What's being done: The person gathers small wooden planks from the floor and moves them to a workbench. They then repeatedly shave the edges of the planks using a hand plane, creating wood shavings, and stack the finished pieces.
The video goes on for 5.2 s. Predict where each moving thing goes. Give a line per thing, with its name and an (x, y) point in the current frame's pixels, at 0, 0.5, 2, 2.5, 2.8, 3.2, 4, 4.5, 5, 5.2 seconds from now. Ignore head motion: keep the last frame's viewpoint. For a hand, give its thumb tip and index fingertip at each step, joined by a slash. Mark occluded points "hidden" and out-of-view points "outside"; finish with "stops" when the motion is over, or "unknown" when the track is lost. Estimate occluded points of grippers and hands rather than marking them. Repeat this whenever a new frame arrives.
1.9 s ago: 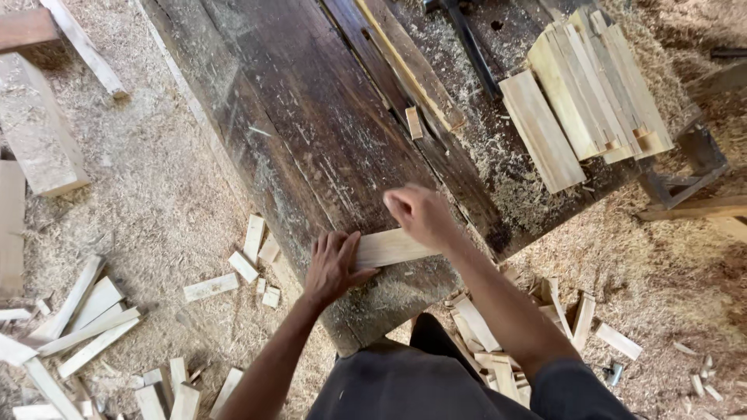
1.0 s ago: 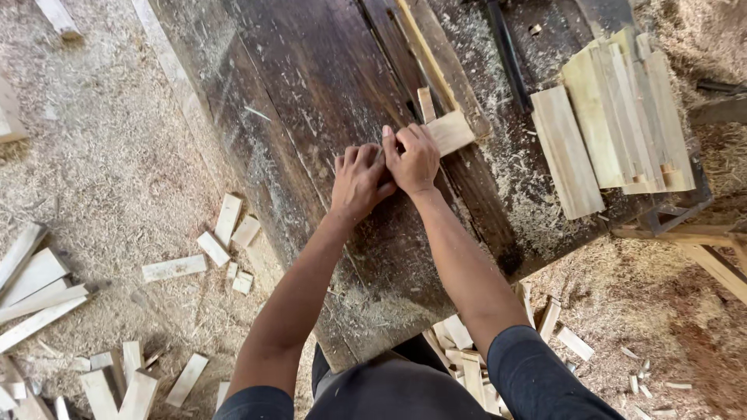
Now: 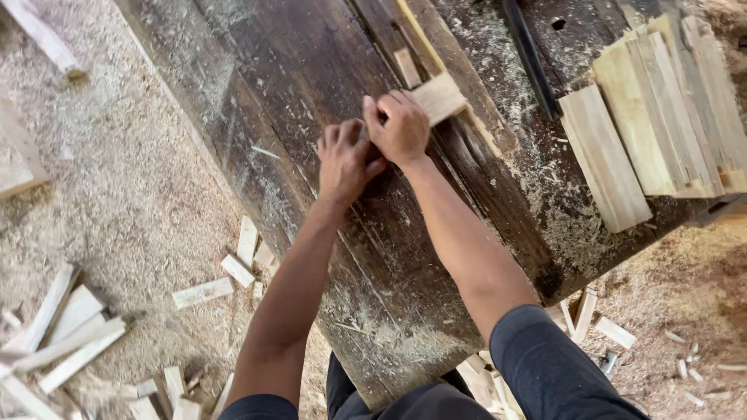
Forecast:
pale wooden plank: (411, 115) (305, 225) (314, 304) (596, 401) hidden hidden hidden hidden hidden hidden
pale wooden plank: (605, 159) (605, 159) (605, 159) (616, 164) (579, 248) (438, 220) (435, 158) (414, 116) (374, 224) (410, 284)
small wood offcut: (407, 68) hidden (343, 117) (343, 117) (343, 117) (343, 117) (343, 117) (342, 117) (238, 12) (238, 12)
left hand: (396, 154)/(384, 112) (259, 271)/(297, 240) (335, 321)/(346, 309) (575, 413)/(554, 389) (561, 372)/(576, 296) (441, 264)/(408, 217) (414, 202)/(416, 164) (398, 153)/(397, 115) (386, 258)/(378, 240) (390, 314)/(374, 249)
right hand: (349, 76)/(366, 99) (474, 305)/(474, 313) (595, 279)/(608, 275) (626, 231)/(637, 236) (645, 344)/(638, 285) (461, 258)/(460, 239) (396, 143)/(409, 155) (361, 88)/(376, 100) (363, 239)/(373, 195) (401, 295)/(401, 262)

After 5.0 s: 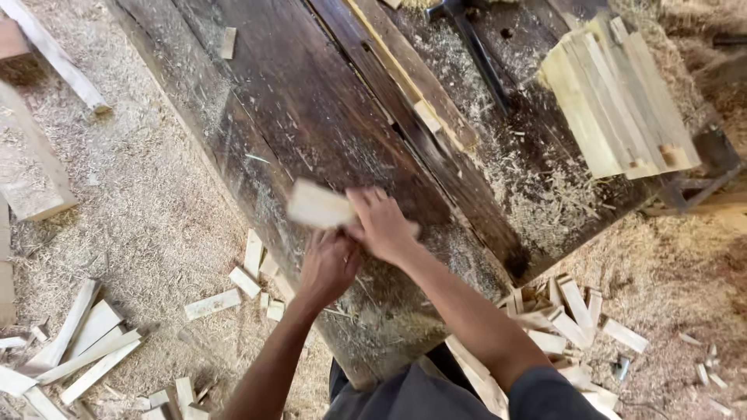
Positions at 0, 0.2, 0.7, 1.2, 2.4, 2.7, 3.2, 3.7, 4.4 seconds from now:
pale wooden plank: (350, 215) (387, 272) (368, 265) (395, 193) (390, 136) (377, 108) (351, 245) hidden hidden
pale wooden plank: (579, 112) (579, 112) (579, 112) (579, 112) (579, 112) (579, 112) (579, 112) (579, 112) (580, 206)
small wood offcut: (427, 115) (427, 115) (438, 137) (484, 223) (484, 223) (484, 223) hidden hidden hidden
left hand: (359, 242)/(353, 227) (369, 298)/(352, 238) (364, 298)/(336, 259) (398, 218)/(369, 178) (384, 174)/(376, 147) (372, 135)/(362, 104) (359, 276)/(336, 247) outside/(564, 414) (458, 394)/(437, 327)
right hand: (340, 227)/(347, 188) (378, 280)/(377, 249) (436, 176)/(449, 152) (391, 214)/(401, 214) (358, 114)/(373, 133) (334, 90)/(350, 107) (529, 323)/(535, 315) (667, 297)/(669, 291) (625, 229)/(629, 213)

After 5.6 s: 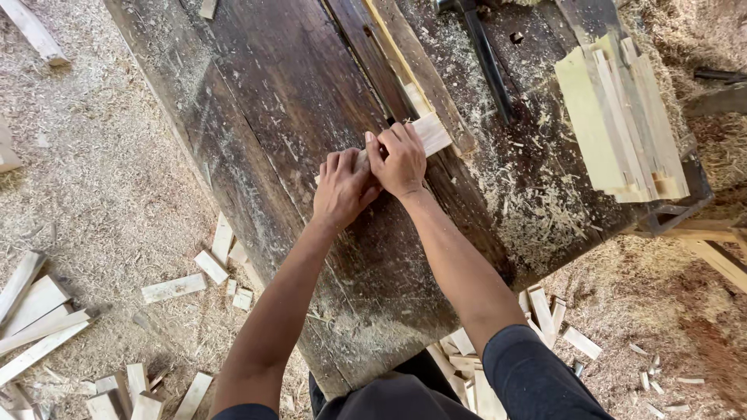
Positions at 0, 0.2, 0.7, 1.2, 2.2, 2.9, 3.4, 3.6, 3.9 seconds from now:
pale wooden plank: (390, 153) (386, 146) (371, 121) (311, 170) (397, 177) (381, 145) (319, 56) (253, 61) hidden
left hand: (382, 187)/(377, 146) (377, 183)/(374, 146) (368, 149)/(362, 115) (327, 196)/(312, 196) (398, 194)/(387, 151) (384, 172)/(373, 135) (343, 60)/(307, 28) (309, 72)/(264, 44) (415, 271)/(401, 246)
right hand: (362, 125)/(377, 139) (359, 117)/(373, 133) (337, 75)/(353, 93) (336, 225)/(350, 180) (375, 171)/(385, 167) (358, 101)/(372, 121) (324, 126)/(343, 148) (409, 248)/(415, 246) (520, 404)/(519, 406)

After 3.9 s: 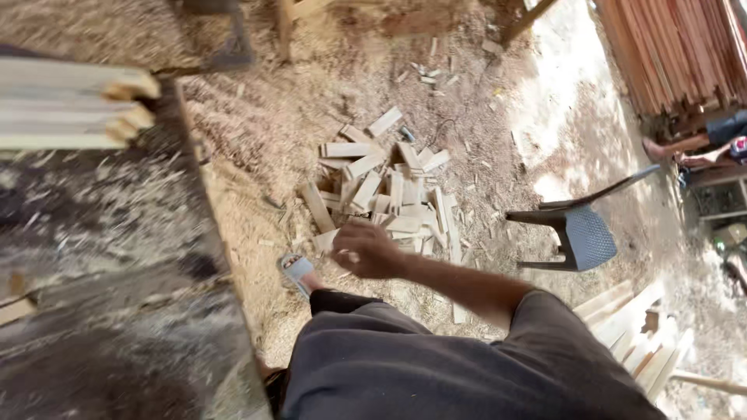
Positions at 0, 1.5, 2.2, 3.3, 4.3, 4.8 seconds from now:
pale wooden plank: hidden outside outside (26, 414) outside outside
left hand: (147, 362)/(123, 365) outside outside (70, 414)/outside (4, 405)/outside outside
right hand: (327, 264)/(333, 262) (71, 156)/(58, 135) (27, 326)/outside outside outside outside

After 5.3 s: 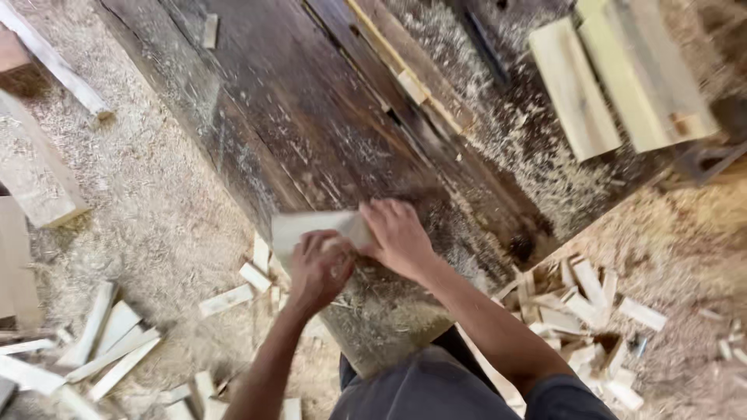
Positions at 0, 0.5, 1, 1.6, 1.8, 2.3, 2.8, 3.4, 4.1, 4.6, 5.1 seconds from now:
pale wooden plank: (333, 232) (401, 207) (380, 234) (400, 188) (404, 164) (394, 138) (373, 107) (411, 216) hidden hidden hidden
pale wooden plank: (574, 90) (574, 90) (574, 90) (574, 90) (574, 90) (574, 90) (574, 90) (574, 90) (574, 90) (531, 155) (380, 247)
left hand: (359, 260)/(347, 228) (400, 233)/(388, 190) (376, 267)/(360, 228) (397, 216)/(381, 183) (401, 196)/(391, 160) (385, 176)/(376, 143) (369, 139)/(360, 105) (405, 257)/(395, 236) (505, 354)/(492, 324) (455, 391)/(407, 324) (388, 284)/(357, 242)
right hand: (355, 244)/(358, 200) (389, 235)/(390, 216) (396, 243)/(396, 237) (385, 181)/(396, 185) (373, 142)/(388, 151) (360, 115)/(376, 128) (335, 79)/(352, 93) (444, 271)/(452, 227) (597, 220)/(641, 199) (580, 224)/(583, 182) (468, 232)/(477, 186)

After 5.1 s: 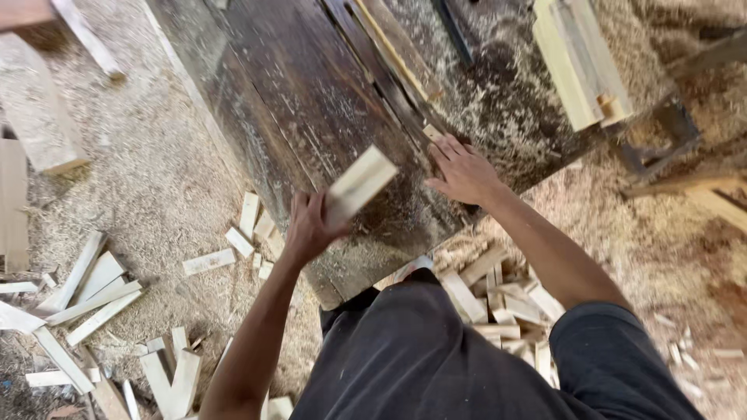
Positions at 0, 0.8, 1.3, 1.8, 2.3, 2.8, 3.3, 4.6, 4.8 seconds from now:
pale wooden plank: (349, 195) (377, 123) (359, 96) (303, 73) (373, 200) (382, 122) (374, 110) (364, 216) (434, 221)
left hand: (351, 222)/(329, 186) (378, 142)/(372, 116) (362, 111)/(357, 95) (314, 78)/(298, 61) (358, 223)/(352, 179) (370, 139)/(359, 106) (368, 127)/(353, 86) (323, 237)/(368, 230) (400, 255)/(411, 243)
right hand: (422, 182)/(434, 145) (355, 83)/(369, 101) (340, 53)/(352, 74) (315, 93)/(325, 78) (399, 205)/(388, 180) (352, 111)/(360, 110) (340, 76)/(355, 88) (394, 253)/(379, 225) (461, 253)/(455, 235)

